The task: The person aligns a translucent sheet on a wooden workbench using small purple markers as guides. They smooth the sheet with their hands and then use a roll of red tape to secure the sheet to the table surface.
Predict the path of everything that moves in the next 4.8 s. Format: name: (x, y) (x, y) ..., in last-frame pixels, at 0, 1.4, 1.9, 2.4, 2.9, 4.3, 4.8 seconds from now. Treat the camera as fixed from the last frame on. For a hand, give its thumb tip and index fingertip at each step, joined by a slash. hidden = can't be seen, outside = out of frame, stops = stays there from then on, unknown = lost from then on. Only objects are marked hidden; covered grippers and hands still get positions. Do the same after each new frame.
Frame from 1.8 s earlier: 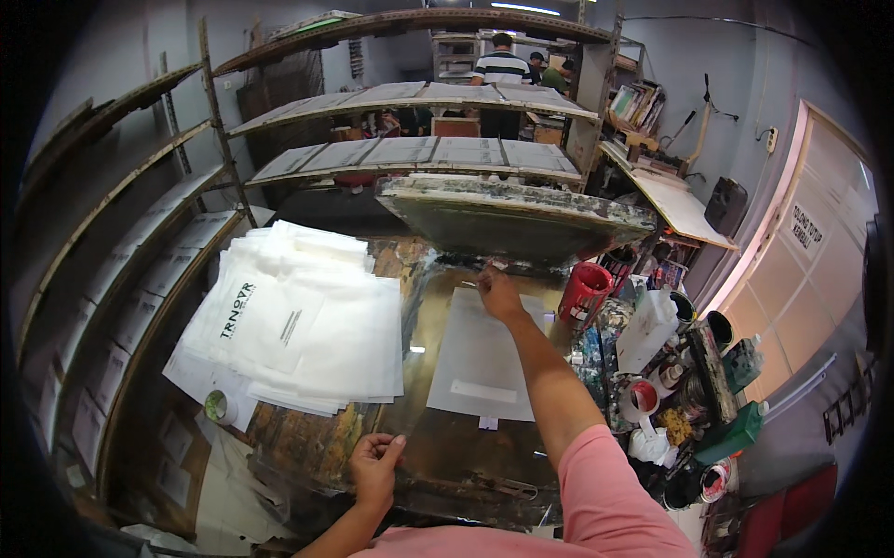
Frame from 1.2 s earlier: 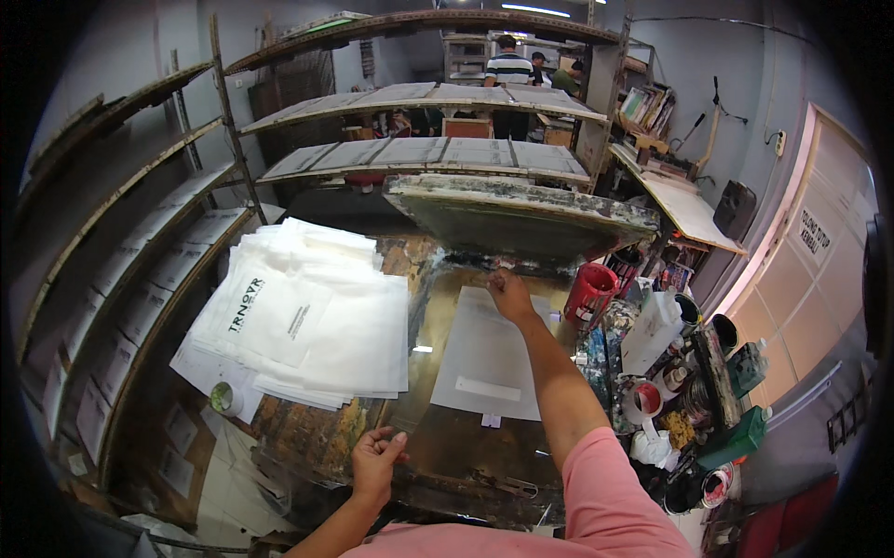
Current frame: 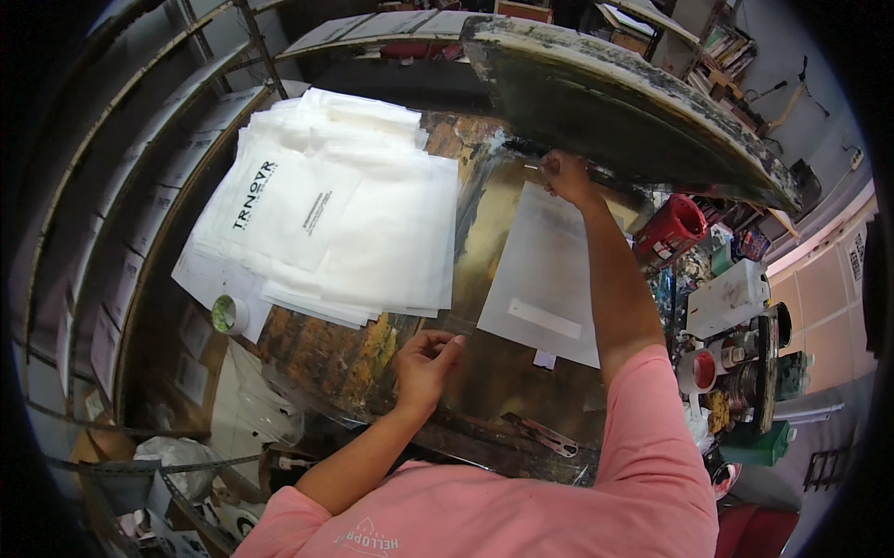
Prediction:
right hand: (540, 166)/(541, 165) (527, 179)/(531, 172) (528, 177)/(532, 171) (524, 180)/(527, 173) (527, 179)/(529, 173) (528, 184)/(537, 172) (523, 177)/(535, 171)

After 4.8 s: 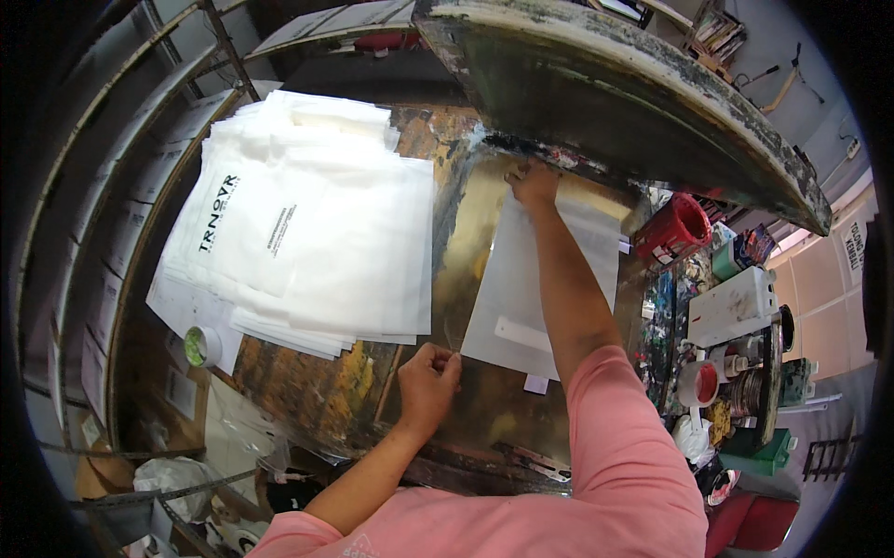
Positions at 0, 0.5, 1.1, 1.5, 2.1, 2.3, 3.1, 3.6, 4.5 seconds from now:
left hand: (456, 356)/(451, 363) (459, 352)/(452, 359) (459, 352)/(454, 361) (459, 351)/(452, 358) (459, 348)/(452, 353) (461, 348)/(451, 352) (461, 347)/(454, 352) (464, 346)/(457, 350) (463, 334)/(459, 342)
right hand: (509, 174)/(522, 167) (490, 206)/(499, 179) (491, 209)/(499, 178) (478, 276)/(480, 226) (470, 351)/(464, 286) (467, 368)/(458, 301) (484, 335)/(494, 291) (486, 333)/(501, 287) (467, 385)/(476, 342)

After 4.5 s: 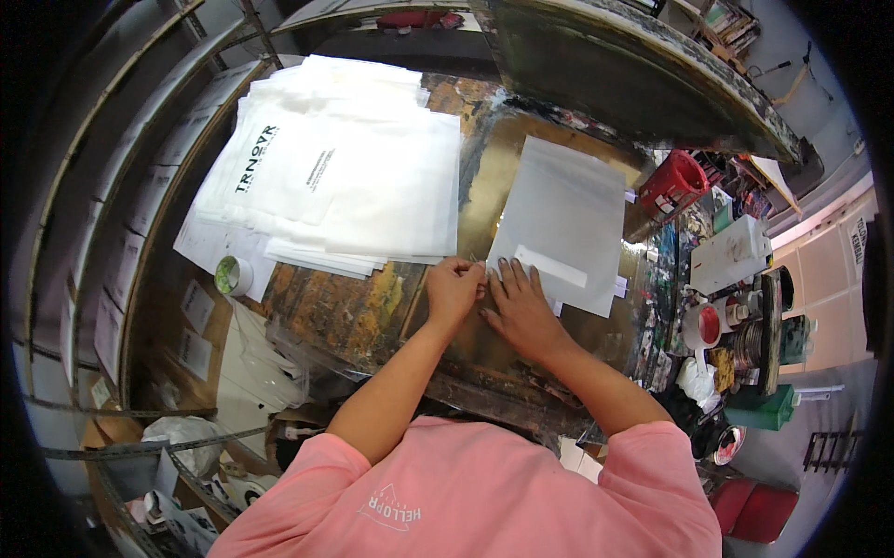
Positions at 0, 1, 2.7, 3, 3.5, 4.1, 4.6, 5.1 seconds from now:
left hand: (483, 263)/(478, 271) (493, 179)/(490, 185) (480, 273)/(477, 281) (481, 271)/(477, 278) (461, 270)/(462, 283) (522, 221)/(509, 185) (539, 180)/(522, 148) (526, 199)/(511, 159)
right hand: (485, 312)/(494, 272) (479, 310)/(493, 273) (497, 279)/(488, 220) (491, 309)/(475, 244) (477, 331)/(466, 262) (458, 339)/(467, 262) stops

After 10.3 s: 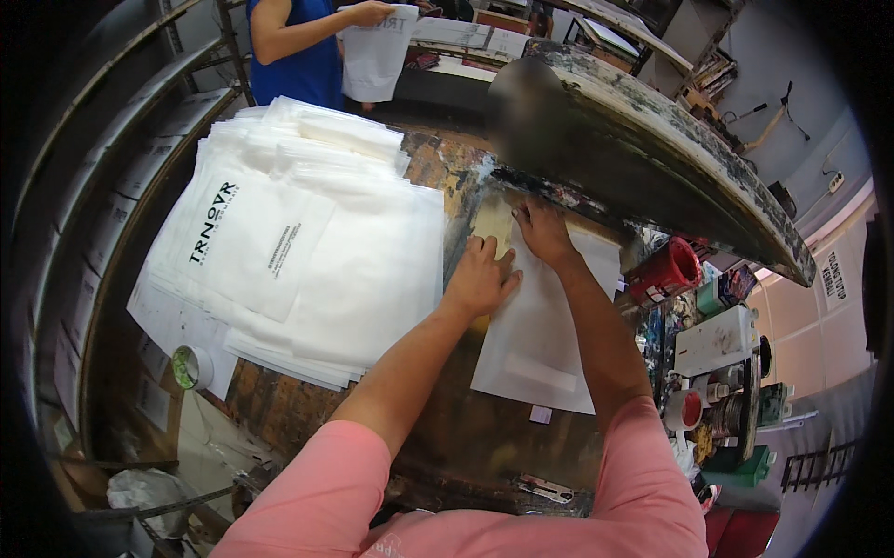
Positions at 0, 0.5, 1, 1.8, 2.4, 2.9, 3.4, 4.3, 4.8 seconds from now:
right hand: (515, 211)/(522, 209) (522, 206)/(528, 204) (517, 213)/(521, 210) (514, 214)/(516, 213) (511, 215)/(514, 214) (514, 212)/(517, 210) (515, 212)/(520, 210) (532, 204)/(534, 199) (506, 215)/(513, 210)

